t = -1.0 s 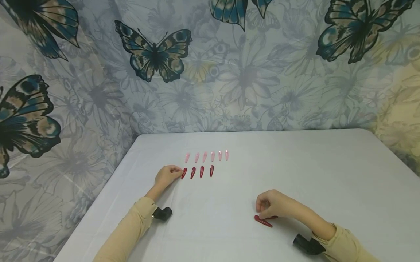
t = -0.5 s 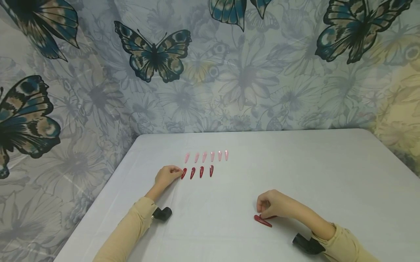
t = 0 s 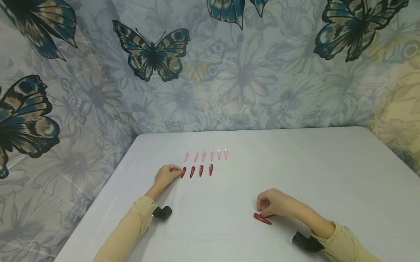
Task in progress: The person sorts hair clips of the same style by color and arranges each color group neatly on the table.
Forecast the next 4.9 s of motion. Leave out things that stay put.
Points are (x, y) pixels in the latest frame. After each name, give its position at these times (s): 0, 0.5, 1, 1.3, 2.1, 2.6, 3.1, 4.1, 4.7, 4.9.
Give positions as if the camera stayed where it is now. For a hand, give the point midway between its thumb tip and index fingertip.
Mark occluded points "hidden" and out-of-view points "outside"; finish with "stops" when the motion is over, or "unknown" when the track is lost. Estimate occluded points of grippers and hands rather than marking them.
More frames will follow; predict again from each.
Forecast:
red hair clip: (268, 215) (265, 214) (262, 210) (261, 207) (259, 198) (255, 189) (247, 182) (232, 170) (227, 166) (224, 166)
right hand: (266, 214) (266, 211) (265, 205) (266, 203) (267, 195) (261, 186) (253, 178) (239, 167) (235, 162) (232, 163)

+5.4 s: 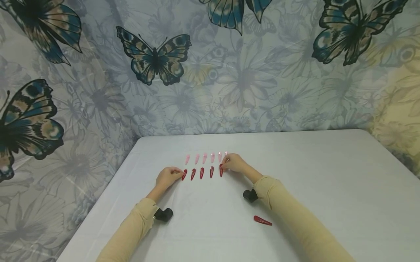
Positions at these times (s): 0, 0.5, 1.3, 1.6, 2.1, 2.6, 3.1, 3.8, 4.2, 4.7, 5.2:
right hand: (228, 167) (228, 168) (227, 168) (227, 168) (230, 171) (232, 175) (243, 180) (256, 195) (264, 213) (265, 219) (264, 217)

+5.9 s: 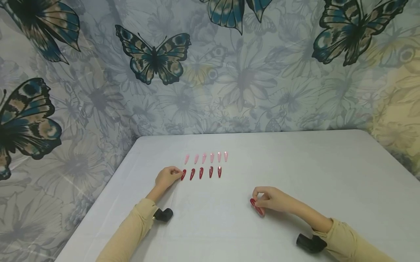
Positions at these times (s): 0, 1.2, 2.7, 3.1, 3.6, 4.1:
red hair clip: (257, 206) (247, 179) (229, 172) stops
right hand: (261, 205) (252, 177) (236, 170) stops

